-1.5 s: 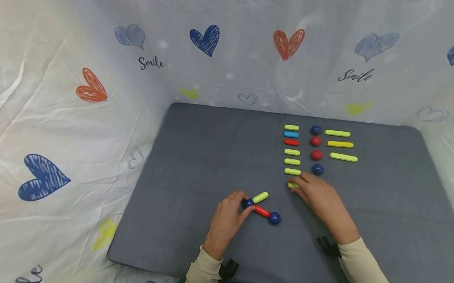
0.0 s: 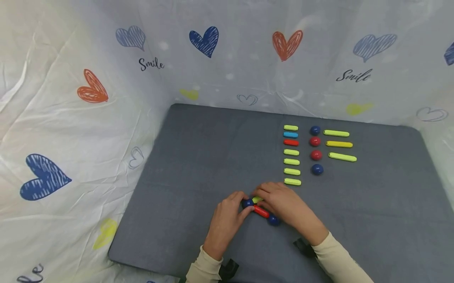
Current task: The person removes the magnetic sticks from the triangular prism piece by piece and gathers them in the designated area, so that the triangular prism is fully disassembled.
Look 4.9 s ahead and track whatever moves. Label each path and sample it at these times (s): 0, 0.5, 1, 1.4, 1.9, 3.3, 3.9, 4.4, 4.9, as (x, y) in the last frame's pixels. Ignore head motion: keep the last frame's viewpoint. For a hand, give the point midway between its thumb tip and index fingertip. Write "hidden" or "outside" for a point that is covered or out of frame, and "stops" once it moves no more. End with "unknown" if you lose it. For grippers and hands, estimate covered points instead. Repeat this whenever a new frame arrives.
short lime-green magnetic stick: (259, 200) (257, 201) (263, 196) (283, 192) (292, 193) stops
dark blue magnetic ball: (274, 219) (274, 219) (274, 219) (274, 219) (274, 219) (277, 213) (284, 213) (312, 191) (320, 182)
right hand: (254, 201) (252, 203) (259, 198) (277, 195) (287, 195) (270, 215) (278, 214) (307, 193) (316, 184)

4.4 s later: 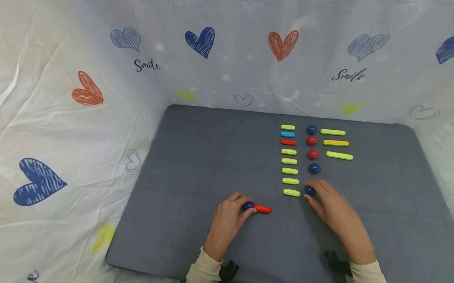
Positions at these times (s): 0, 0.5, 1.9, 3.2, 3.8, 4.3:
dark blue magnetic ball: (310, 190) (317, 181) stops
short red magnetic stick: (262, 209) (262, 209) (263, 208) (264, 210) (290, 207) (291, 207)
right hand: (304, 192) (313, 183) (261, 209) (262, 212) (285, 209) (285, 209)

